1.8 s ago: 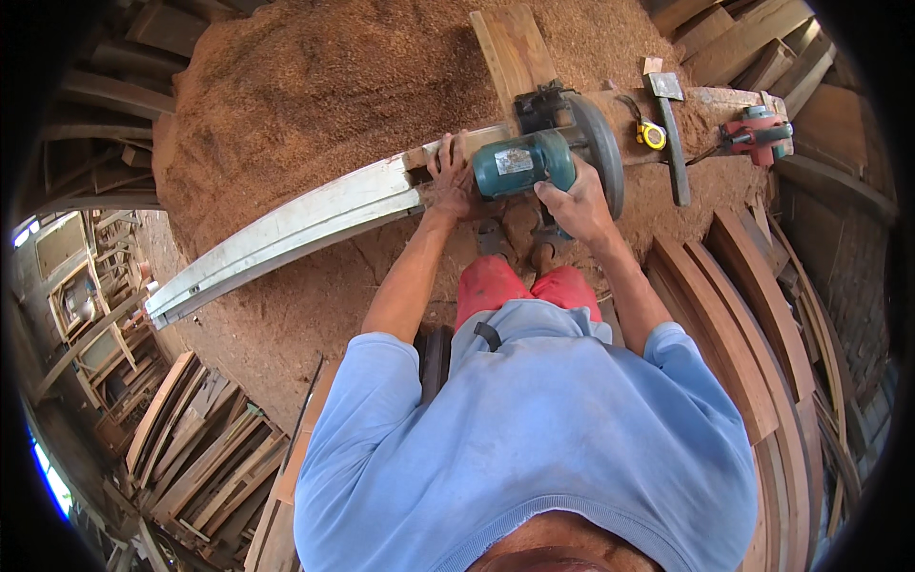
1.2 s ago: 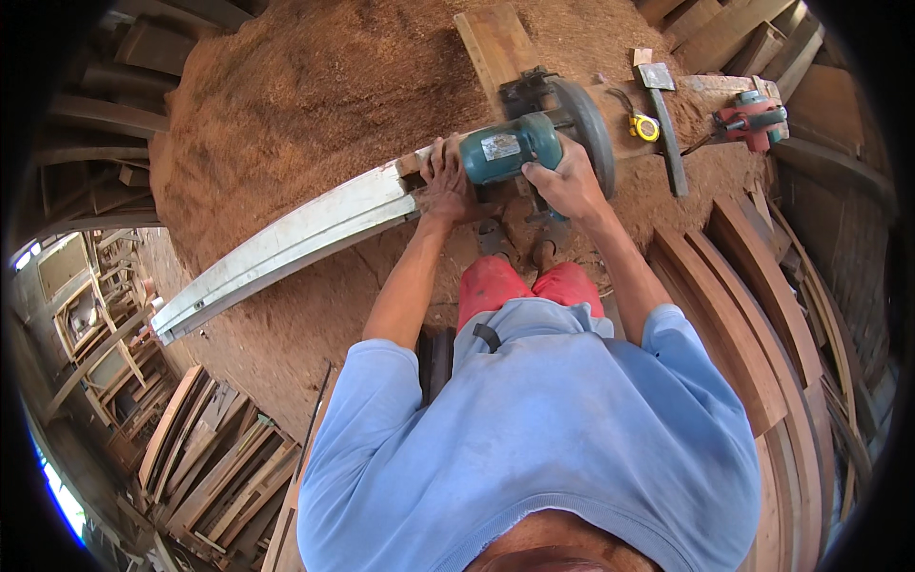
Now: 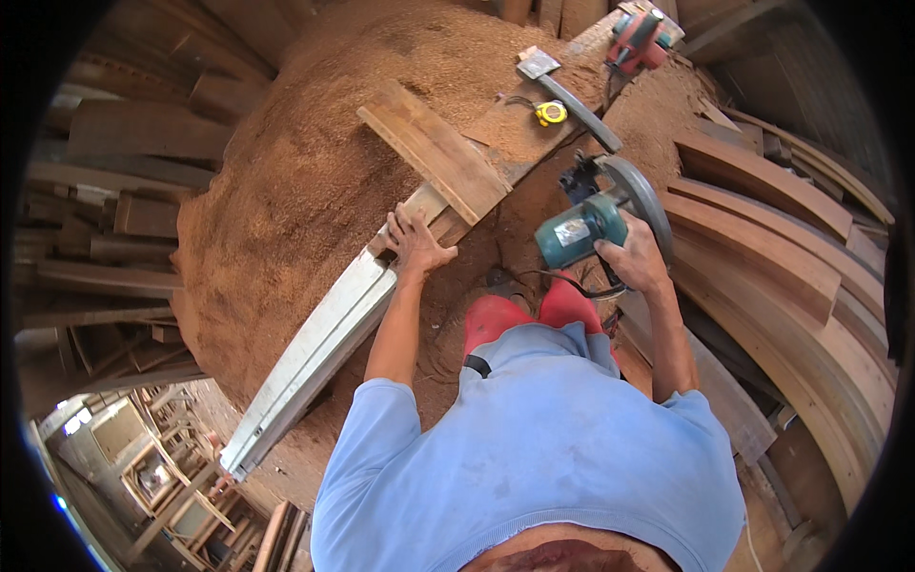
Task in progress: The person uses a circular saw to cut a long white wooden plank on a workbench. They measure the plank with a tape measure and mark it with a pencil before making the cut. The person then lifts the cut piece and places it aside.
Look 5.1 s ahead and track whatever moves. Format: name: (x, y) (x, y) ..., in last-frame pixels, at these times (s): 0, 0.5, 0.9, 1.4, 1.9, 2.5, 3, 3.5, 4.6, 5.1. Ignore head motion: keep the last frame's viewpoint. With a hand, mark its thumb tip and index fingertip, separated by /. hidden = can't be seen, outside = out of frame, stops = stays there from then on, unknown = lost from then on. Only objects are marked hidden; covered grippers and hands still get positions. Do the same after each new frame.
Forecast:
teal circular saw: (603, 217) (625, 229) (629, 207) (637, 184) hidden hidden hidden (579, 179) stops
left hand: (452, 253)/(418, 209) (437, 262)/(409, 209) (432, 271)/(398, 215) (442, 274)/(409, 216) (443, 272)/(410, 216) (448, 278)/(412, 219) (441, 279)/(409, 221) (432, 247)/(434, 208) (377, 241)/(348, 225) (446, 314)/(419, 307)
right hand: (601, 244)/(600, 218) (613, 245)/(616, 237) (616, 221)/(618, 213) (630, 195)/(629, 192) (619, 185)/(624, 183) (602, 189)/(607, 188) (569, 251)/(574, 250) (541, 208)/(542, 204) (581, 250)/(587, 248) (536, 142)/(533, 127)

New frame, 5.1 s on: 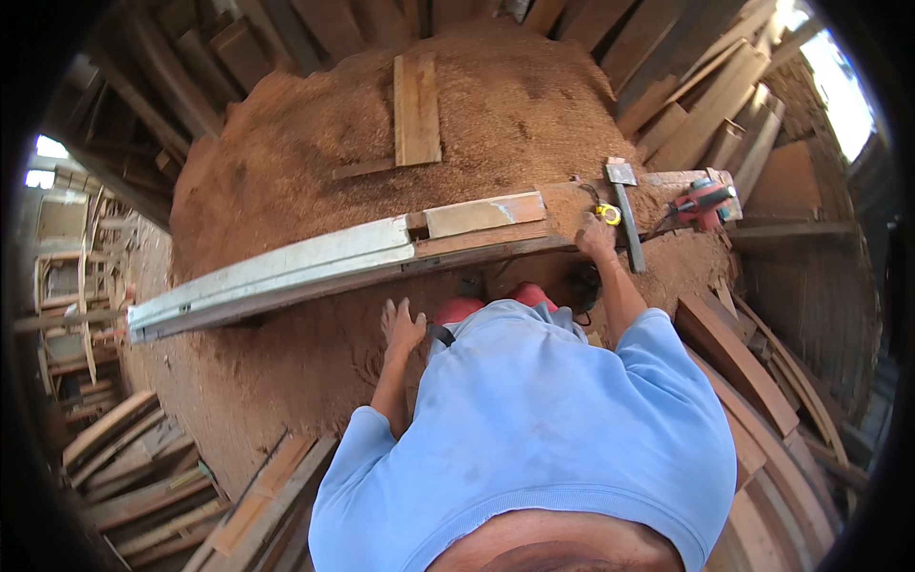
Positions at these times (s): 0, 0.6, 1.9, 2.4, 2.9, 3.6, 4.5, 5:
long white wooden plank: (300, 265) (300, 265) (300, 265) (300, 265) (300, 265) (300, 265) (244, 280) (227, 286)
left hand: (423, 317)/(404, 297) (446, 377)/(443, 373) (428, 373)/(425, 369) (380, 360)/(380, 358) (383, 355)/(383, 354) (346, 343)/(351, 341) (259, 292)/(281, 300) (269, 286)/(292, 292)
right hand: (583, 230)/(587, 218) (562, 216)/(569, 205) (437, 208)/(451, 190) (444, 199)/(461, 194) (446, 200)/(460, 200) (326, 244)/(337, 237) (311, 255)/(327, 239) (322, 250)/(332, 243)

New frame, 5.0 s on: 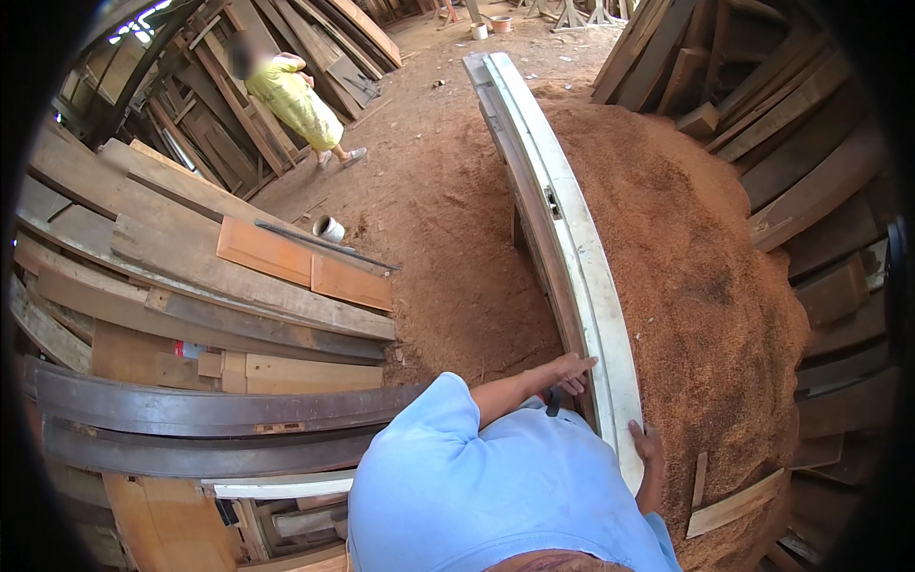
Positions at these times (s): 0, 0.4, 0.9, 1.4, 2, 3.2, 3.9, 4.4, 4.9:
long white wooden plank: (589, 279) (592, 283) (592, 276) (588, 278) (582, 269) (535, 253) (535, 258) (519, 241) (491, 207)
left hand: (595, 359)/(583, 369) (600, 367)/(591, 378) (604, 368)/(592, 392) (593, 370)/(589, 385) (596, 367)/(598, 375) (520, 253)/(547, 261) (528, 253)/(545, 266) (506, 234)/(528, 244) (477, 212)/(505, 220)
right hand: (631, 424)/(634, 423) (628, 416)/(629, 412) (630, 418)/(632, 421) (618, 429)/(628, 420) (614, 420)/(625, 414) (539, 464)/(555, 464) (546, 454)/(549, 453) (514, 460)/(543, 465) (510, 455)/(535, 457)

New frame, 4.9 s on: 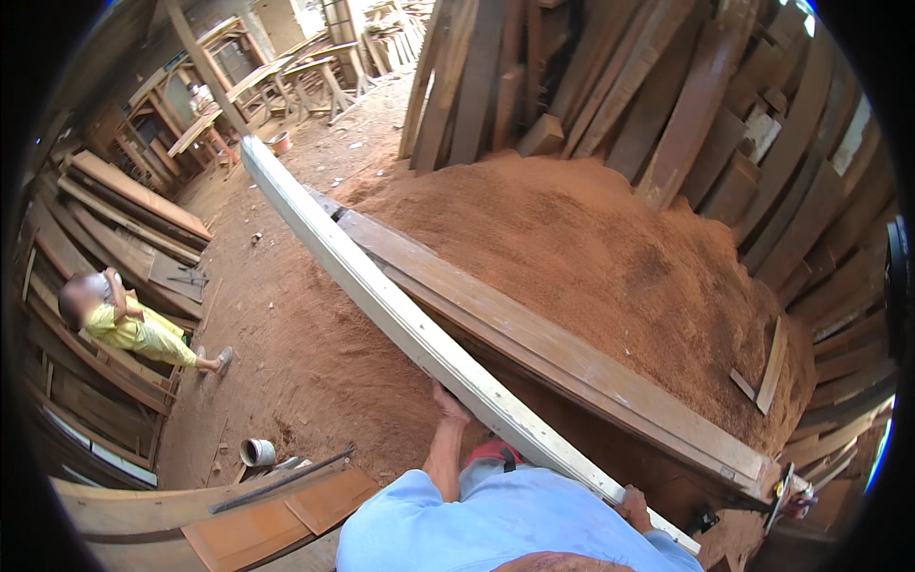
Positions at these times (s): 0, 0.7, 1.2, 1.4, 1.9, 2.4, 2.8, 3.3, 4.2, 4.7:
long white wooden plank: (436, 357) (294, 315) (195, 360) (214, 298) (496, 257) (664, 303) (681, 365) (681, 434) (737, 455) (682, 451)
left hand: (429, 373)/(455, 358) (207, 364)/(220, 295) (205, 456)/(148, 405) (244, 415)/(216, 358) (445, 374)/(417, 307) (461, 333)/(472, 322) (518, 378)/(519, 370) (548, 401)/(551, 407) (608, 434)/(596, 445) (563, 391)/(544, 401)
right hand: (609, 508)/(624, 491) (545, 441)/(543, 422) (454, 436)/(454, 410) (452, 419)/(445, 395) (599, 361)/(556, 269) (668, 384)/(645, 308) (672, 433)/(647, 342) (717, 438)/(702, 387) (760, 482)/(754, 445) (685, 468)/(678, 439)

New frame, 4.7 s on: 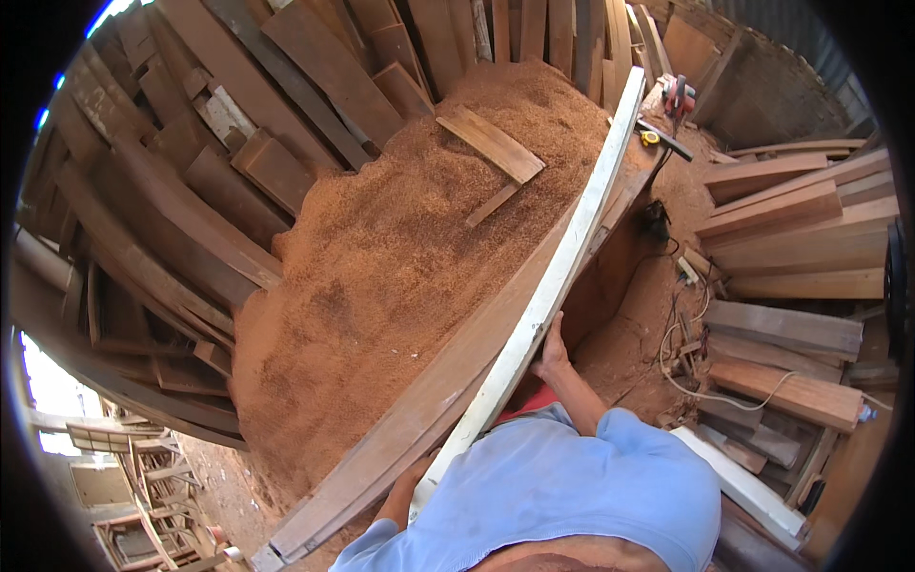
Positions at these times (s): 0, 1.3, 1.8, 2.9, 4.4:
long white wooden plank: (540, 312) (513, 334) (496, 349) (567, 255) (567, 255)
left hand: (433, 441)/(445, 449) (384, 425)/(381, 434) (393, 446)/(381, 431) (551, 316)/(531, 267) (554, 313)/(542, 263)
right hand: (561, 315)/(525, 312) (518, 341)/(508, 342) (484, 387)/(507, 388) (596, 347)/(603, 348) (657, 207)/(661, 213)

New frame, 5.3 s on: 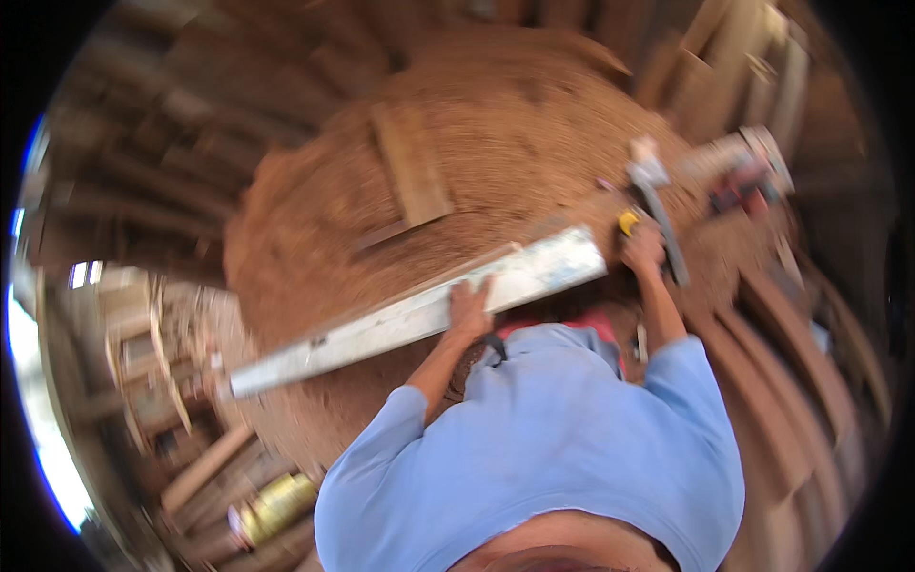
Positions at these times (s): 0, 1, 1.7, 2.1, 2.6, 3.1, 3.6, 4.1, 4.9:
yellow tape measure: (629, 223) (498, 220) (414, 308) (436, 305) (443, 298) (441, 290) (487, 261) (502, 258) (478, 234)
left hand: (489, 316)/(490, 275) (492, 275)/(483, 256) (421, 289)/(439, 291) (448, 297)/(450, 276) (454, 283)/(448, 270) (453, 293)/(441, 263) (496, 267)/(492, 240) (504, 262)/(503, 239) (486, 243)/(477, 223)
right hand: (627, 238)/(644, 225) (500, 194)/(497, 200) (426, 315)/(423, 282) (470, 297)/(483, 280) (518, 359)/(532, 353) (542, 399)/(553, 395) (558, 397)/(559, 399) (527, 401)/(544, 415) (552, 414)/(549, 418)

